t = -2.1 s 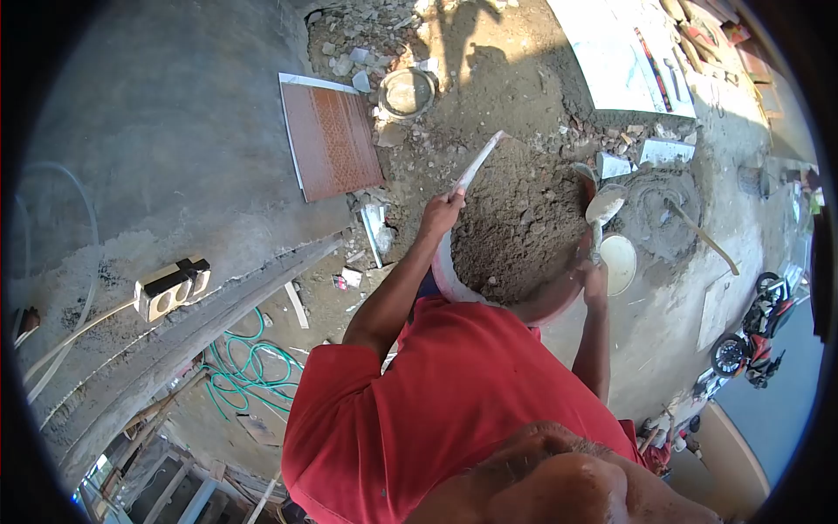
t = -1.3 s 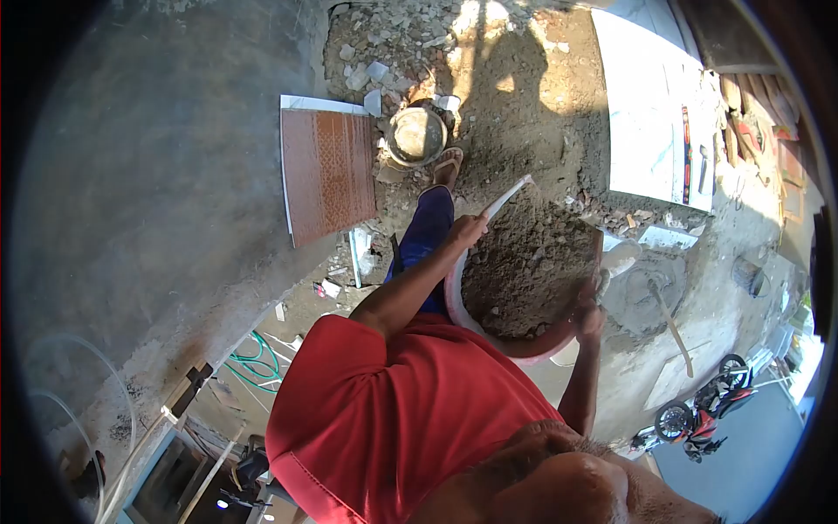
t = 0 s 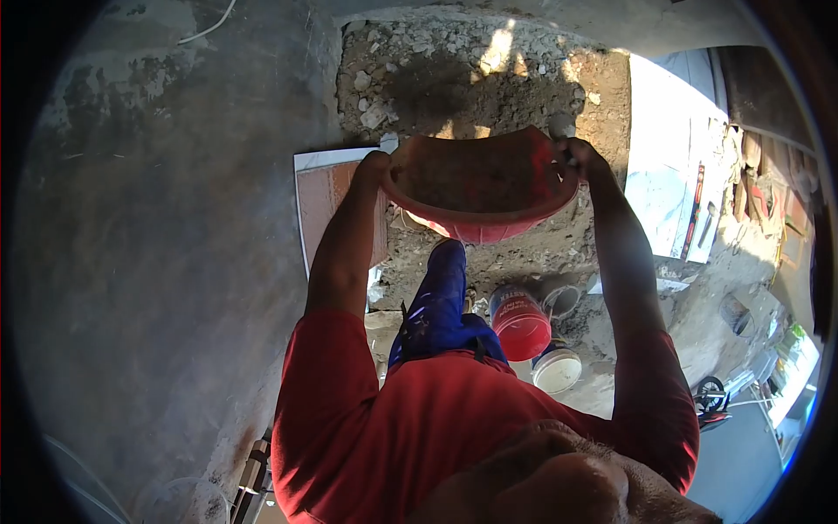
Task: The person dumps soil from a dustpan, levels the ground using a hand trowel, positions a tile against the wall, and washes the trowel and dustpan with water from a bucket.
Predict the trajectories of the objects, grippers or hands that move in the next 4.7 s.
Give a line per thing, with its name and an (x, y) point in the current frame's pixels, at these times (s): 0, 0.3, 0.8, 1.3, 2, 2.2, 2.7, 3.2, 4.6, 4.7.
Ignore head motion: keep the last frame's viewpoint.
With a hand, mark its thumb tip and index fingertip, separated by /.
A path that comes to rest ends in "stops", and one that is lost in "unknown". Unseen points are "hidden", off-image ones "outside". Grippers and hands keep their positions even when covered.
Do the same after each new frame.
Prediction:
red plastic dustpan: (478, 183) (512, 239) (522, 362) (507, 349) (495, 294) (502, 284) (506, 273) (501, 278) (480, 272) (480, 272)
metal hand trowel: (563, 136) (599, 224) (567, 413) (566, 384) (526, 190) (533, 186) (570, 172) (564, 195) (572, 213) (556, 212)
left hand: (390, 159)/(397, 164) (450, 209)/(447, 216) (494, 342)/(488, 346) (481, 354)/(475, 346) (499, 282)/(500, 275) (509, 275)/(512, 268) (512, 265)/(514, 257) (498, 271)/(500, 260) (395, 212)/(406, 215) (398, 213)/(406, 217)
right hand: (560, 146)/(553, 147) (589, 249)/(583, 247) (561, 413)/(558, 406) (551, 392)/(547, 396) (537, 206)/(539, 201) (552, 196)/(551, 193) (568, 185)/(575, 186) (548, 199)/(552, 202) (561, 214)/(556, 220) (541, 215)/(541, 220)

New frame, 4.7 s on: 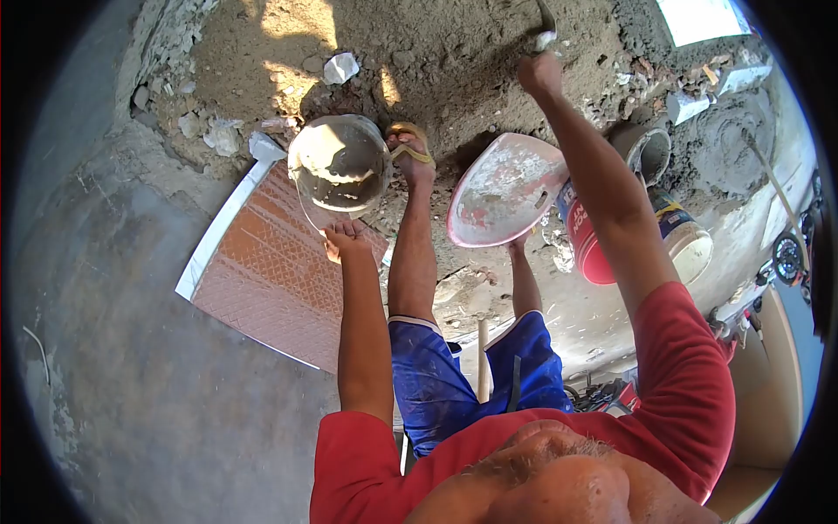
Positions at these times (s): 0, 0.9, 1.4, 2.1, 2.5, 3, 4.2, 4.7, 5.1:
metal hand trowel: (546, 34) (541, 13) (471, 56) (457, 81) (584, 170) (610, 222) (406, 107) outside outside
small gray mortar bucket with wire handle: (339, 164) (340, 156) (338, 162) (346, 158) (468, 45) outside outside stops
left hand: (319, 227)/(333, 223) (320, 196)/(325, 190) (309, 202)/(322, 189) (294, 216)/(309, 209) (410, 65)/(449, 63) outside (528, 282)/(533, 260) (524, 279)/(530, 253) (524, 270)/(528, 243)
right hand: (526, 56)/(535, 64) (519, 30)/(529, 40) (469, 97)/(486, 93) (454, 125)/(468, 120) (564, 203)/(574, 205) (592, 254)/(596, 251) (413, 147)/(424, 133) (413, 20)/(430, 16) (407, 38)/(423, 29)

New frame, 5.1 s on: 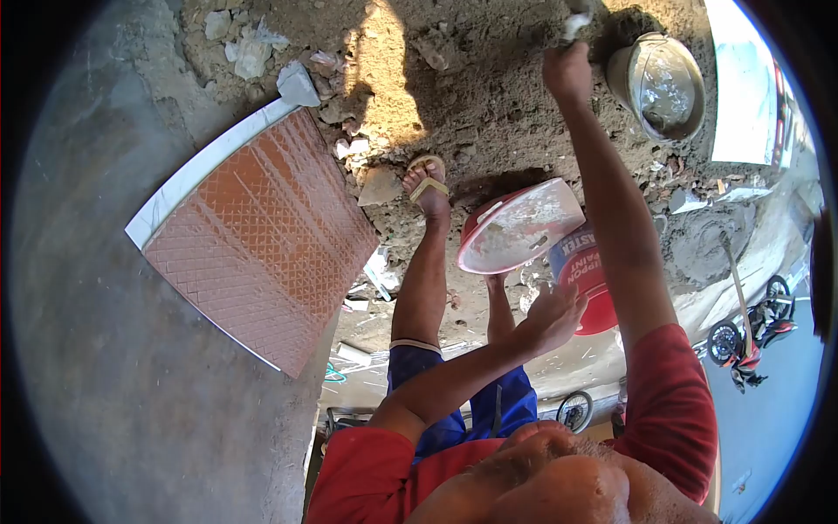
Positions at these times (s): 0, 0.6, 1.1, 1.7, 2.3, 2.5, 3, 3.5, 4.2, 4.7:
metal hand trowel: (576, 22) (427, 113) (399, 131) (540, 55) (650, 23) (620, 19) outside (440, 43) (461, 15) (380, 60)
left hand: (569, 316)/(578, 292) (571, 321)/(580, 300) (579, 325)/(593, 312) (574, 311)/(585, 287) (581, 305)/(584, 281) (586, 311)/(591, 282) (584, 307)/(587, 280) (586, 304)/(597, 273) (583, 309)/(596, 280) (586, 311)/(600, 282)
right hand: (544, 54)/(559, 55) (446, 151)/(456, 143) (418, 168)/(427, 158) (517, 1)/(533, 0) (576, 2)/outside (564, 21)/(584, 21) (560, 18)/(571, 28) (459, 98)/(473, 85) (439, 40)/(452, 33) (404, 97)/(409, 95)

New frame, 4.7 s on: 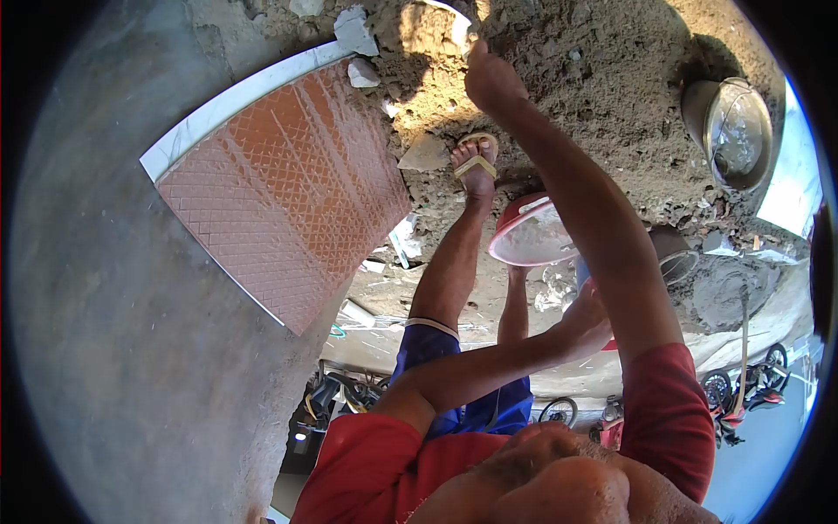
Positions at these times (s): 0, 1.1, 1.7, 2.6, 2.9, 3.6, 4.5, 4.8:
metal hand trowel: (458, 21) (546, 106) (521, 107) (480, 111) (521, 131) (498, 54) (434, 37) outside
left hand: (613, 336)/(634, 311) (610, 330)/(617, 310) (607, 327)/(613, 306) (607, 330)/(615, 303) (609, 327)/(616, 304) (613, 314)/(623, 294) (614, 313)/(620, 287) (614, 310)/(622, 277)
right hand: (477, 66)/(482, 65) (560, 157)/(568, 145) outside (521, 139)/(517, 131) (562, 164)/(557, 155) (515, 103)/(524, 96) (462, 61)/(473, 36) outside

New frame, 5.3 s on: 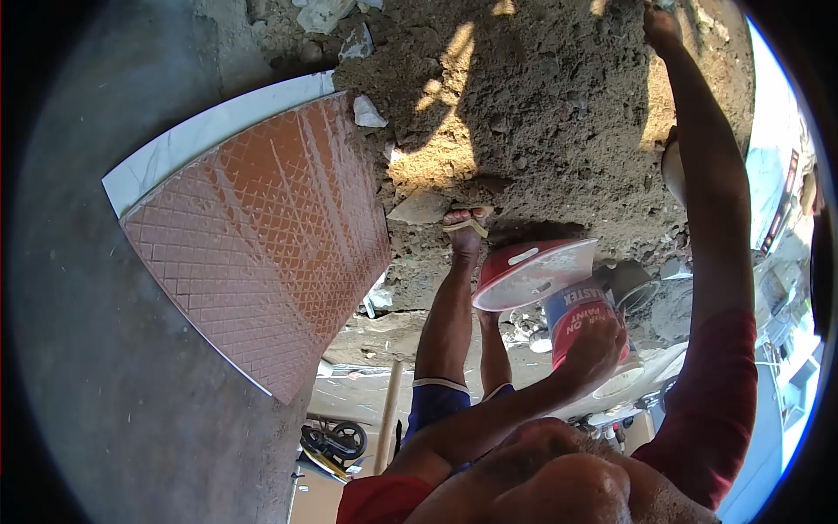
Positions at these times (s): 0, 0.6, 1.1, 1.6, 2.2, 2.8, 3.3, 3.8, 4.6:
metal hand trowel: hidden hidden (441, 6) (538, 12) hidden hidden hidden (471, 93) (591, 376)
left hand: (613, 351)/(621, 327) (614, 328)/(623, 310) (624, 338)/(625, 318) (629, 337)/(632, 306) (627, 329)/(631, 301) (627, 326)/(627, 305) (629, 327)/(631, 299) (620, 338)/(621, 316) (488, 408)/(480, 395)
right hand: (622, 12)/(623, 17) outside (415, 50)/(423, 43) (554, 37)/(562, 35) (645, 10)/(650, 18) outside (431, 19)/(445, 15) (466, 148)/(478, 131) (588, 397)/(591, 393)

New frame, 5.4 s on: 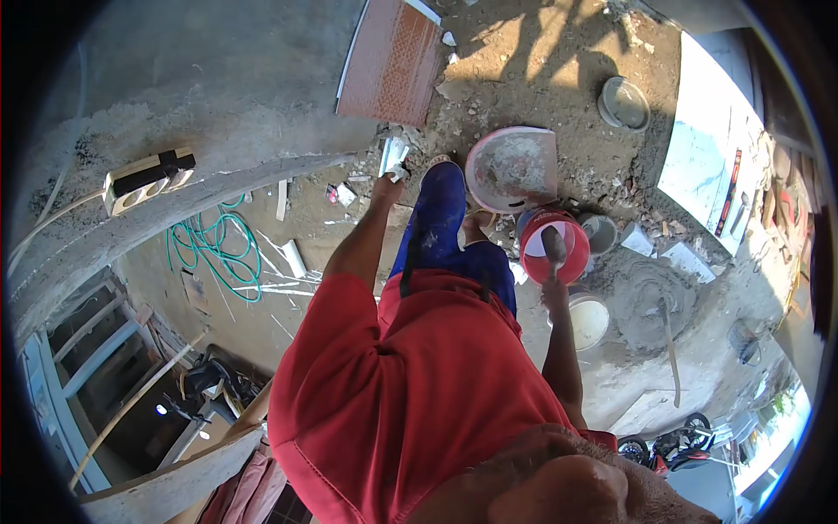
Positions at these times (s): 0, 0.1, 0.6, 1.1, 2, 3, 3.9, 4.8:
metal hand trowel: (554, 252) (555, 257) (520, 316) (507, 270) (506, 257) (499, 276) (509, 269) (538, 133)
large white tiles with brown backs: (390, 62) (390, 62) (393, 66) (398, 63) (396, 69) (399, 62) (402, 61) (444, 45)
left hand: (404, 178)/(392, 174) (398, 161)/(384, 155) (360, 93)/(343, 88) (359, 95)/(338, 98) (354, 103)/(333, 105) (374, 102)/(337, 97) (359, 88)/(346, 98) (414, 95)/(406, 82)
right hand: (543, 280)/(545, 284) (541, 285)/(544, 289) (506, 338)/(510, 342) (487, 302)/(497, 303) (488, 290)/(497, 290) (485, 309)/(494, 310) (494, 303)/(507, 303) (512, 169)/(516, 175)

